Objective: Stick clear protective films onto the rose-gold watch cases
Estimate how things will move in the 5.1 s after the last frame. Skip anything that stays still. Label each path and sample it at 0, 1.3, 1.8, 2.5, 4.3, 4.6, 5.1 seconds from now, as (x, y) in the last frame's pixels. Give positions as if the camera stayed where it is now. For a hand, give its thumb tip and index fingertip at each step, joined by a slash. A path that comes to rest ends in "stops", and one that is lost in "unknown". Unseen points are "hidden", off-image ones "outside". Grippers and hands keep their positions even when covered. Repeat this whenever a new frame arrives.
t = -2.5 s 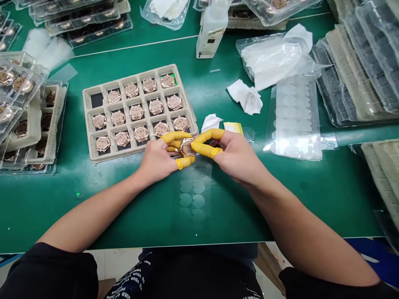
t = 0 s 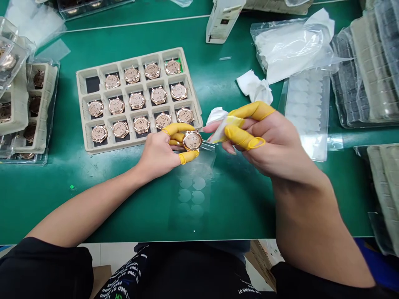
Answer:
rose-gold watch case: (192, 140) (190, 146) (193, 143) (93, 88) hidden hidden hidden
beige tray of watch cases: (138, 100) (138, 100) (138, 100) (138, 100) hidden outside outside
small yellow and white pad: (226, 129) hidden (253, 121) stops
left hand: (196, 156)/(194, 132) (194, 159)/(196, 136) (196, 158)/(197, 133) (196, 157)/(191, 153) (194, 151)/(195, 142) (194, 150)/(196, 142) (203, 150)/(199, 141)
right hand: (220, 131)/(227, 125) (196, 139)/(194, 147) (210, 132)/(218, 107) (94, 84)/(90, 78) unknown

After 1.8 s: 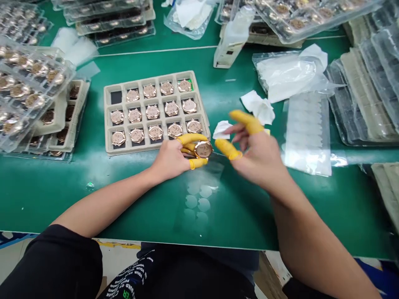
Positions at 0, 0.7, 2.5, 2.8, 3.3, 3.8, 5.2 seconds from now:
rose-gold watch case: (203, 149) (117, 98) hidden hidden hidden hidden hidden
beige tray of watch cases: (155, 112) (155, 112) hidden outside outside stops
clear plastic tray of watch cases: (28, 91) (28, 91) (28, 91) (28, 91) (28, 91) (47, 90) (146, 115)
left hand: (206, 164)/(207, 141) (205, 163)/(201, 159) (204, 157)/(205, 149) (204, 156)/(205, 150) (212, 156)/(209, 149) (206, 155)/(206, 141) (213, 181)/(215, 175)
right hand: (219, 140)/(227, 119) (119, 95)/(116, 90) unknown

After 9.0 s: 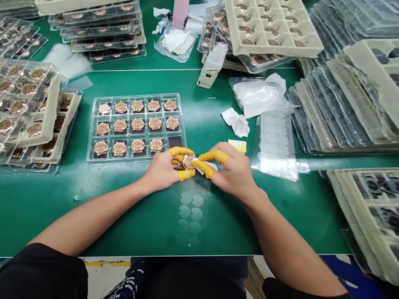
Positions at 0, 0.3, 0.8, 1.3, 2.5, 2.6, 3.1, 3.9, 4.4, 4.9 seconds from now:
rose-gold watch case: (190, 162) (190, 162) (189, 159) (189, 160) (186, 165) (189, 161) (191, 166) (197, 176) (192, 164) (189, 162)
small white wipe: (208, 168) (207, 171) (220, 143) (214, 148) (191, 159) (207, 160) (215, 143) stops
left hand: (195, 176)/(193, 155) (194, 176)/(193, 156) (194, 175)/(192, 153) (194, 175)/(192, 152) (195, 177)/(192, 156) (195, 176)/(191, 154) (194, 177)/(196, 157) (195, 184)/(205, 171) (196, 180)/(195, 157) (194, 176)/(194, 154)
right hand: (191, 160)/(194, 161) (191, 161)/(194, 162) (222, 142)/(226, 144) (210, 149)/(214, 143) (193, 158)/(196, 160) (192, 158)/(195, 161) (206, 161)/(201, 146) (207, 163)/(204, 166) (218, 149)/(217, 148) (194, 161)/(197, 163)

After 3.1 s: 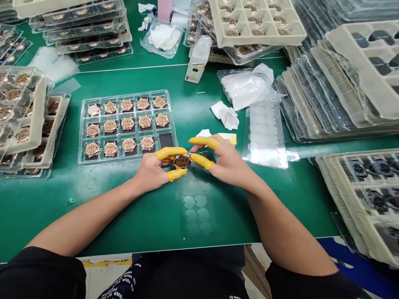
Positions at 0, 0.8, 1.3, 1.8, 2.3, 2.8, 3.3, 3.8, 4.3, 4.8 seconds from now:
rose-gold watch case: (182, 162) (188, 171) (183, 160) stops
small yellow and white pad: (229, 139) (229, 139) (229, 139) (229, 139) (229, 139) (229, 139) (230, 143) (224, 142) (212, 146) (194, 157)
left hand: (185, 172)/(186, 153) (187, 179)/(195, 165) (188, 175)/(186, 153) stops
right hand: (196, 156)/(191, 142) (197, 158)/(195, 161) (206, 143)/(205, 142) (185, 156)/(188, 159) (184, 157)/(187, 159) (185, 154)/(189, 153) (227, 145)/(232, 139) (207, 151)/(216, 135) (203, 150)/(215, 143) (191, 162)/(191, 158)

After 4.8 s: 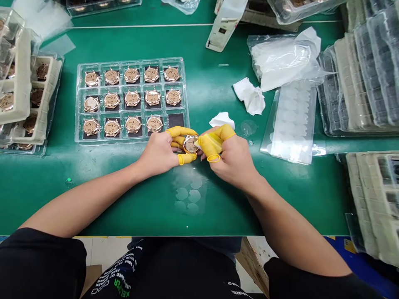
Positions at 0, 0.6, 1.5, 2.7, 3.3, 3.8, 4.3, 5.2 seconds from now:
small yellow and white pad: (207, 143) (204, 147) (203, 147) hidden (217, 137) (210, 140) (216, 131) (233, 124)
right hand: (202, 149)/(203, 144) (213, 142)/(205, 147) (209, 142)/(200, 145) unknown

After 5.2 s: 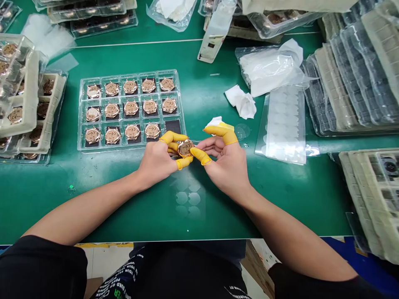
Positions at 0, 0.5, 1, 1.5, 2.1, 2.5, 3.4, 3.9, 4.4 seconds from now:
left hand: (191, 161)/(187, 141) (192, 160)/(186, 139) (191, 160)/(187, 139) (191, 160)/(187, 140) (192, 161)/(187, 140) (191, 162)/(189, 142) (194, 163)/(189, 141) (192, 166)/(193, 147) (193, 164)/(189, 142)
right hand: (192, 152)/(202, 137) (194, 149)/(206, 134) (205, 150)/(194, 137) (208, 148)/(191, 142) (205, 146)/(190, 143) (206, 149)/(187, 146) (199, 147)/(197, 135) (204, 145)/(199, 138) (203, 142)/(200, 135)

